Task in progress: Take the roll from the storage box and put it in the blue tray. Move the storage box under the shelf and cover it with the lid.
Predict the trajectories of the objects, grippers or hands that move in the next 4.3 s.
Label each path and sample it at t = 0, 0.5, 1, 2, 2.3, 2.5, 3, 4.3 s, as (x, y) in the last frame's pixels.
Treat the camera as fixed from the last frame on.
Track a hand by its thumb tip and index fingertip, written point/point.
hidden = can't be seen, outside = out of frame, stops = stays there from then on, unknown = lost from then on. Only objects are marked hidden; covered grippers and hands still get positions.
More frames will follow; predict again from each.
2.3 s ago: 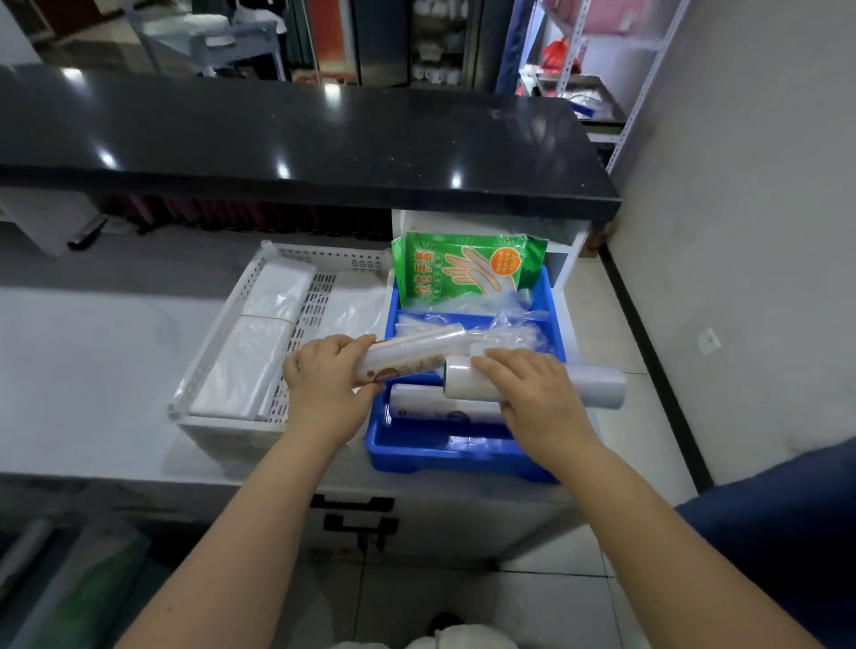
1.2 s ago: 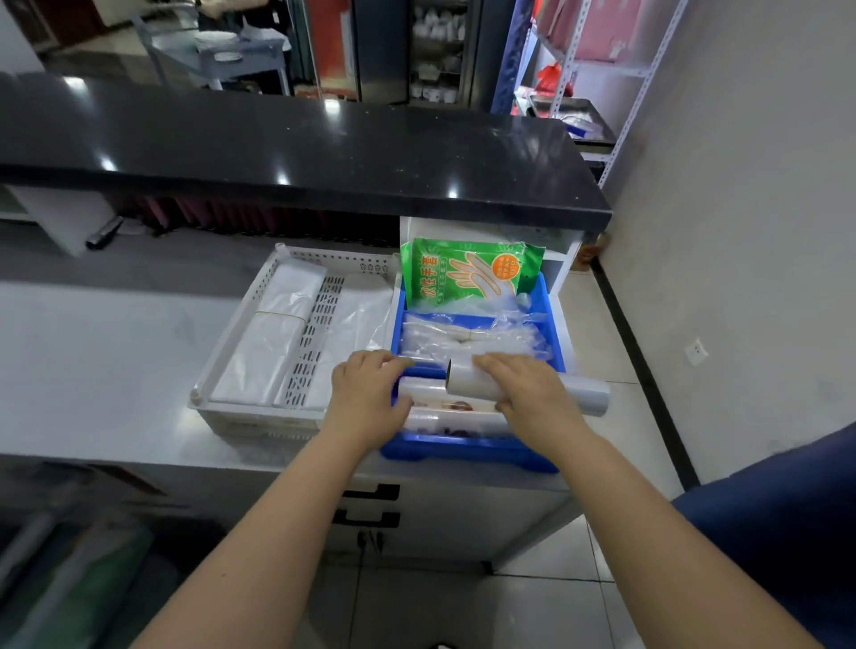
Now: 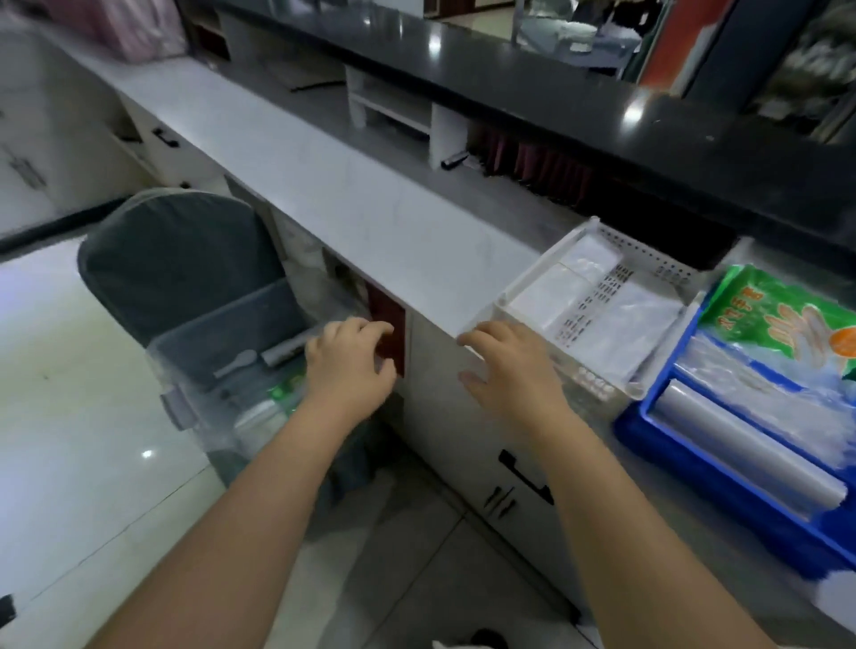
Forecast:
clear plastic storage box: (254, 375) (254, 375) (254, 375) (284, 365) (274, 376) (267, 413) outside outside
left hand: (388, 359)/(388, 327) (181, 389)/(190, 360) (202, 304)/(215, 287) (200, 334)/(221, 317) (197, 334)/(221, 323) (191, 352)/(224, 346) (231, 514)/(309, 497) outside
right hand: (466, 374)/(461, 342) (235, 405)/(241, 374) (247, 321)/(254, 294) (238, 422)/(281, 414) (209, 453)/(255, 419) (164, 494)/(218, 485) outside unknown

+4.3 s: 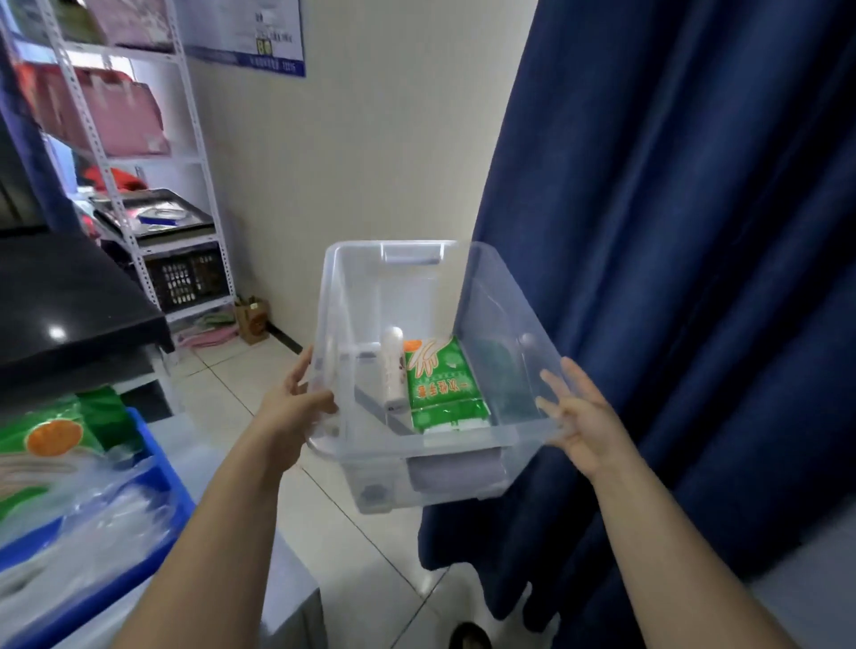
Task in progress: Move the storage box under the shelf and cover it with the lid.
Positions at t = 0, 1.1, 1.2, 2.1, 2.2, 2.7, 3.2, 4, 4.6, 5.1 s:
clear plastic storage box: (431, 368) (227, 222) (210, 219) outside outside outside outside (13, 211) (54, 222) (77, 236)
left hand: (335, 414)/(328, 346) (184, 250)/(159, 225) (168, 245)/(141, 223) outside outside outside outside outside (20, 213)/(43, 213) (43, 229)/(54, 230)
right hand: (554, 405)/(562, 362) (295, 224)/(286, 203) (277, 219)/(265, 199) (53, 188)/(46, 183) (31, 180)/(28, 175) outside outside/(4, 191) (4, 221)/(31, 221) (28, 231)/(54, 231) (53, 248)/(77, 248)

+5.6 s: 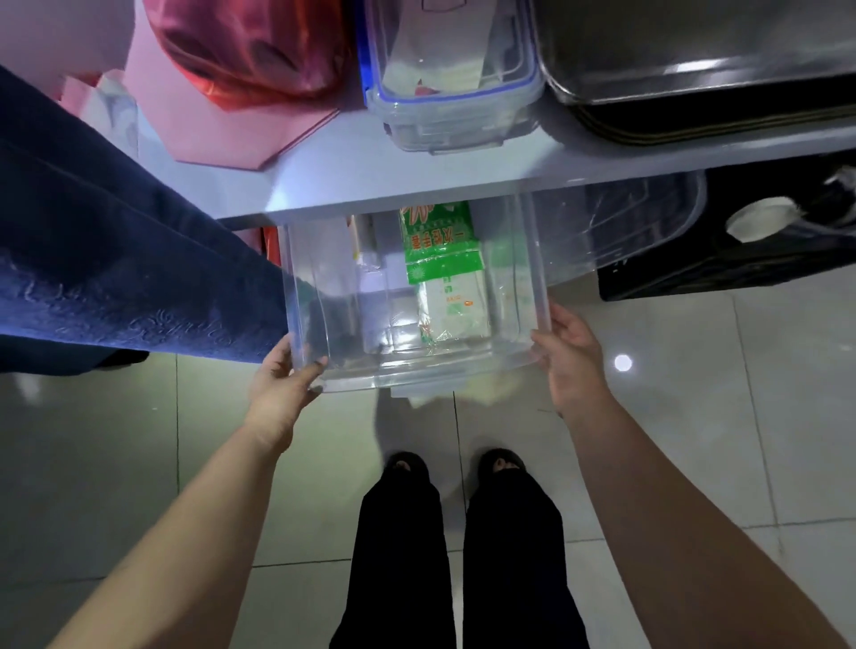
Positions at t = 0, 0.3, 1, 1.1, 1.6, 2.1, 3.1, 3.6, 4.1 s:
clear plastic storage box: (415, 274) (412, 278) (404, 275) (405, 274) (405, 270) (403, 273) (405, 301) (408, 301) (401, 286)
clear plastic box lid: (615, 221) (615, 221) (616, 219) (617, 219) (619, 228) (613, 258) (614, 306) (623, 319) (629, 321)
left hand: (325, 360)/(311, 332) (418, 364)/(396, 312) (524, 343)/(506, 330) (524, 342)/(507, 330) (516, 343)/(506, 330) (493, 356)/(498, 335) (494, 414)/(503, 391) (494, 416)/(512, 388) (476, 394)/(508, 360)
right hand: (528, 337)/(540, 306) (567, 341)/(578, 312) (626, 250)/(649, 226) (629, 250)/(650, 226) (622, 283)/(646, 254) (626, 354)/(637, 330) (634, 441)/(646, 416) (652, 456)/(667, 423) (643, 458)/(658, 428)

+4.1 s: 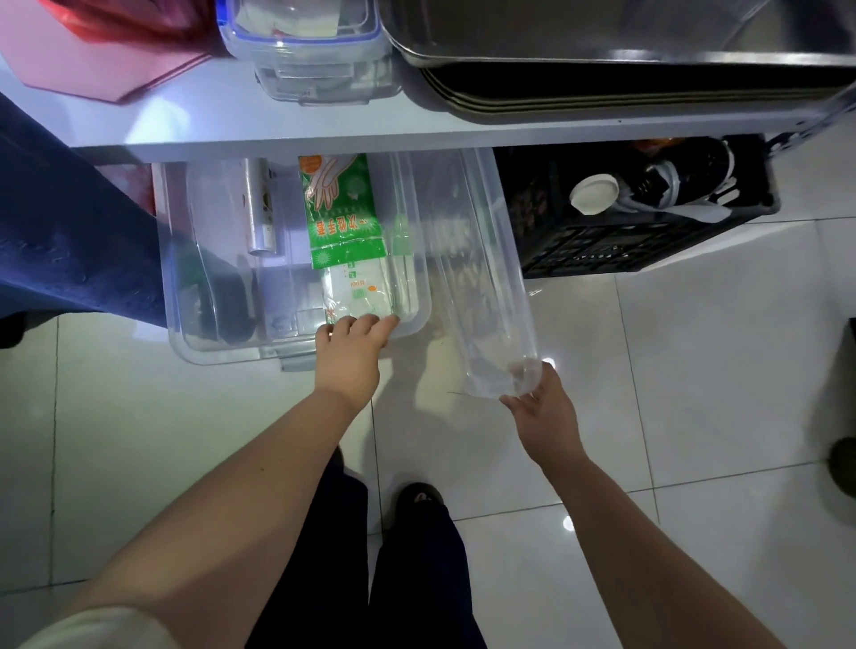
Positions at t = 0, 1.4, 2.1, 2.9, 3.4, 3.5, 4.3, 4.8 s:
clear plastic box lid: (479, 268) (463, 293) (442, 273) (271, 229) (276, 228) stops
left hand: (360, 349)/(391, 317) (446, 349)/(470, 285) (331, 319)/(336, 266) (169, 278)/(168, 254) (173, 329)/(179, 329) (176, 321)/(161, 324) (279, 350)/(286, 314) (271, 336)/(284, 305)
right hand: (503, 399)/(512, 368) (462, 385)/(459, 383) (507, 368)/(520, 358) (412, 290)/(427, 266) (426, 293)/(420, 304) (428, 309)/(411, 323) (325, 364)/(324, 343) (318, 326)/(314, 300)

